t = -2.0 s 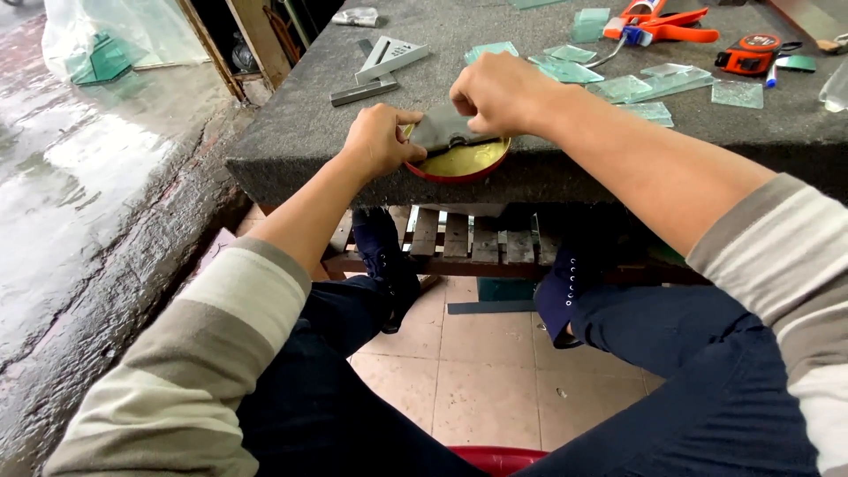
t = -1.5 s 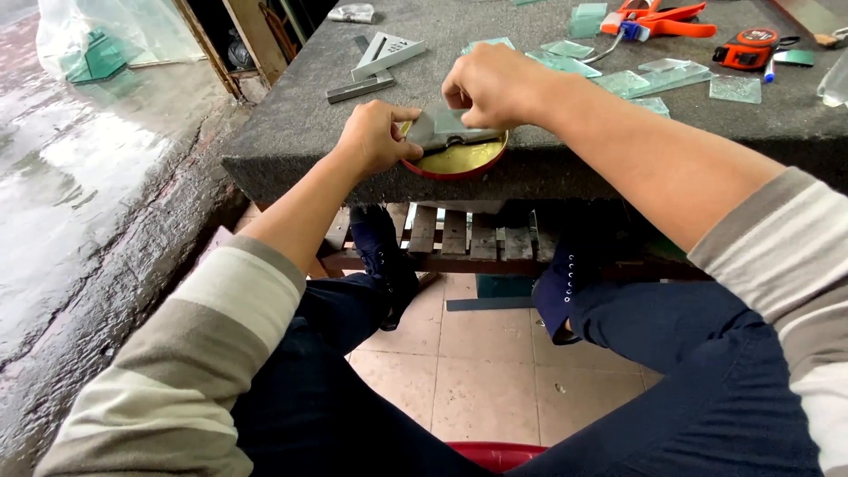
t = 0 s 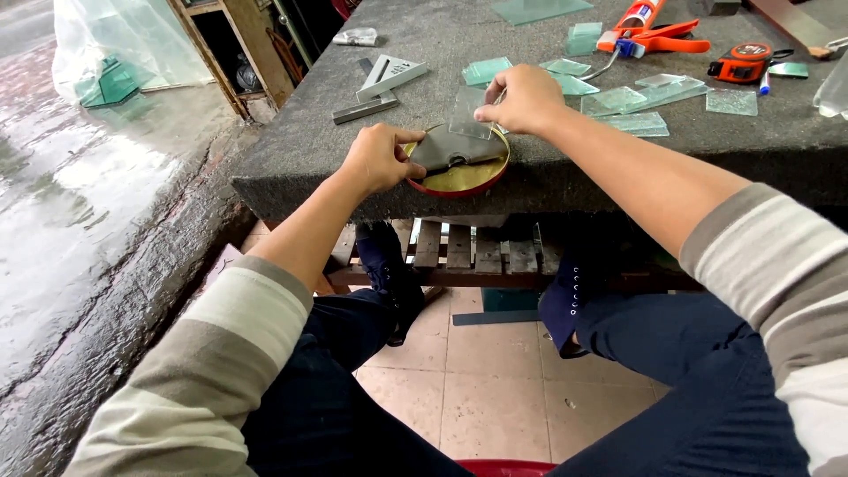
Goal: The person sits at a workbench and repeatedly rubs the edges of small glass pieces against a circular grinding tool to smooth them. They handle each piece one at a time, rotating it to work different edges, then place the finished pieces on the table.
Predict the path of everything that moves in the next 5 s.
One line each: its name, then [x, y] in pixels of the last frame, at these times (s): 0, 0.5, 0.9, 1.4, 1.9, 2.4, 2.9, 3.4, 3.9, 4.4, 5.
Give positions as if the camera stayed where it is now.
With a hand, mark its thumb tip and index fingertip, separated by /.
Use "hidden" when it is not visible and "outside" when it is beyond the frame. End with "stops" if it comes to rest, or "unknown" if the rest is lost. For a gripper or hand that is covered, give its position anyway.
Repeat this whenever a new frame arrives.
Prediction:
small clear square glass piece: [472, 114] [463, 123] [461, 123] [466, 115] [464, 126] [466, 121] [465, 112] [460, 126] [461, 114] [459, 136] [460, 138]
right hand: [468, 123]/[483, 115] [463, 130]/[477, 118] [463, 131]/[475, 121] [464, 124]/[476, 114] [463, 125]/[476, 114] [465, 123]/[479, 111] [461, 130]/[473, 118] [461, 122]/[472, 112] [463, 133]/[470, 122] stops

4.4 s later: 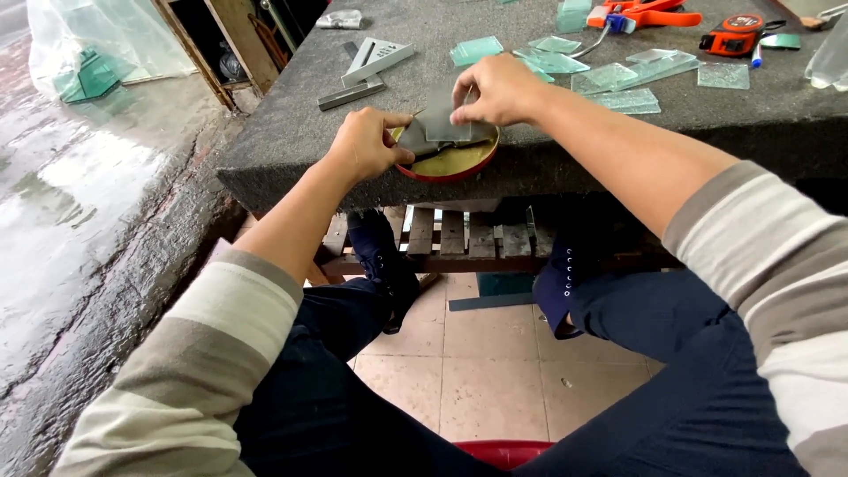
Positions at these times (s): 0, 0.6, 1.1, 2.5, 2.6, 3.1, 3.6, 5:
small clear square glass piece: [448, 117] [449, 119] [451, 95] [447, 122] [448, 125] [437, 123] [422, 127] [423, 125]
right hand: [449, 116]/[457, 104] [450, 113]/[459, 101] [453, 104]/[462, 92] [464, 126]/[457, 118] [469, 118]/[463, 114] [464, 112]/[462, 116] [441, 114]/[446, 124] [445, 110]/[453, 125]

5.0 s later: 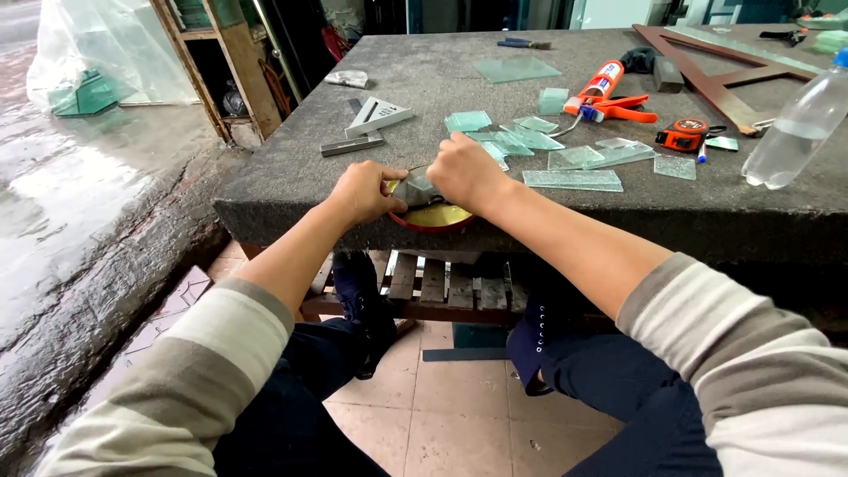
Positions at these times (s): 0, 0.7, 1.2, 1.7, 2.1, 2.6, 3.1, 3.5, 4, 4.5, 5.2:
small clear square glass piece: [424, 183] [427, 186] [431, 188] [441, 183] [431, 181] [426, 176] [435, 179] [447, 148] [448, 169] stops
right hand: [445, 172]/[451, 186] [443, 179]/[450, 190] [455, 176]/[457, 185] [458, 176]/[463, 181] [450, 172]/[454, 177] [450, 175]/[454, 178] [452, 175]/[454, 176] [449, 169]/[449, 150] [446, 172]/[446, 153] [451, 168]/[453, 155] [444, 163]/[448, 161]

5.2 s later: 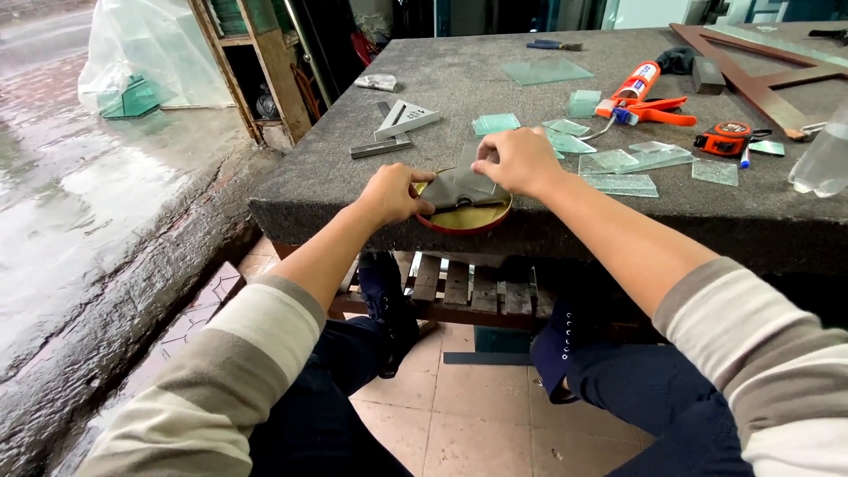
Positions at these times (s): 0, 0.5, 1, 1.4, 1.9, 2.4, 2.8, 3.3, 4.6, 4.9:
small clear square glass piece: [476, 168] [479, 161] [474, 164] [477, 157] [460, 184] [452, 185] [476, 157] [477, 166] [482, 171] [482, 162]
right hand: [473, 165]/[478, 163] [477, 163]/[484, 162] [471, 167]/[480, 157] [478, 158]/[486, 151] [465, 184]/[474, 180] [464, 196]/[474, 181] [465, 156]/[480, 151] [475, 170]/[491, 155] [484, 185]/[499, 173] [484, 181]/[501, 167]

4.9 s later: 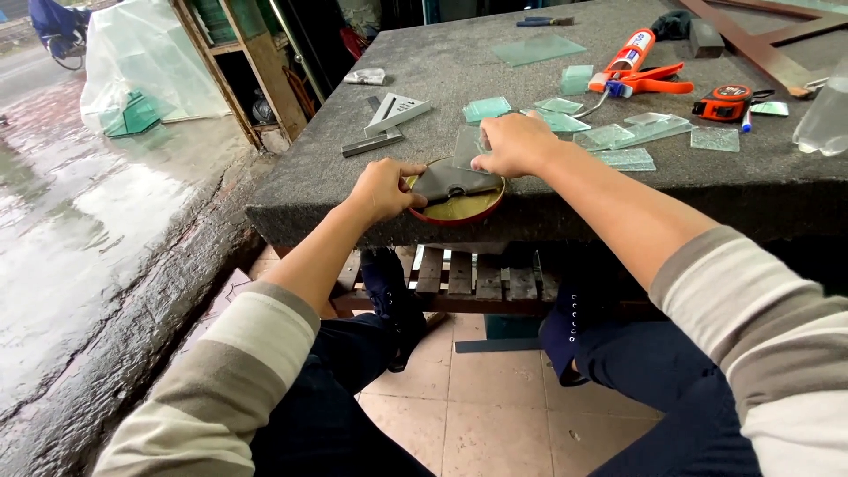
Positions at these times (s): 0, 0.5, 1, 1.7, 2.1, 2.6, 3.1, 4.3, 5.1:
small clear square glass piece: [470, 148] [462, 159] [463, 161] [467, 152] [470, 144] [451, 173] [486, 124] [551, 245] [552, 253]
right hand: [474, 168]/[491, 152] [468, 177]/[482, 165] [469, 177]/[478, 160] [469, 168]/[458, 137] [473, 158]/[465, 132] [461, 173]/[460, 168] [485, 149]/[493, 145] [550, 244]/[559, 239] [550, 250]/[556, 246]

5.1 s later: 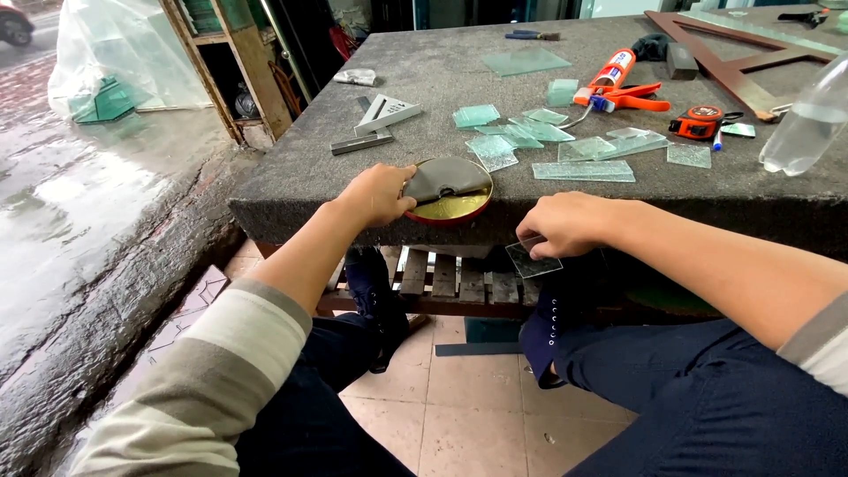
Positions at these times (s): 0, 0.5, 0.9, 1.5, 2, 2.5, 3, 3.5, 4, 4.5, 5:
small clear square glass piece: [534, 258] [533, 263] [533, 265] [532, 266] [533, 269] [535, 271] [534, 273] [472, 158] [462, 171] [448, 168] [445, 168]
right hand: [532, 256]/[538, 252] [532, 259]/[538, 255] [532, 260]/[538, 257] [532, 263]/[538, 260] [533, 266]/[539, 263] [532, 268]/[540, 265] [532, 269]/[540, 266] [476, 158]/[476, 156] [466, 165]/[466, 162] [450, 159]/[448, 156] [449, 160]/[443, 158]

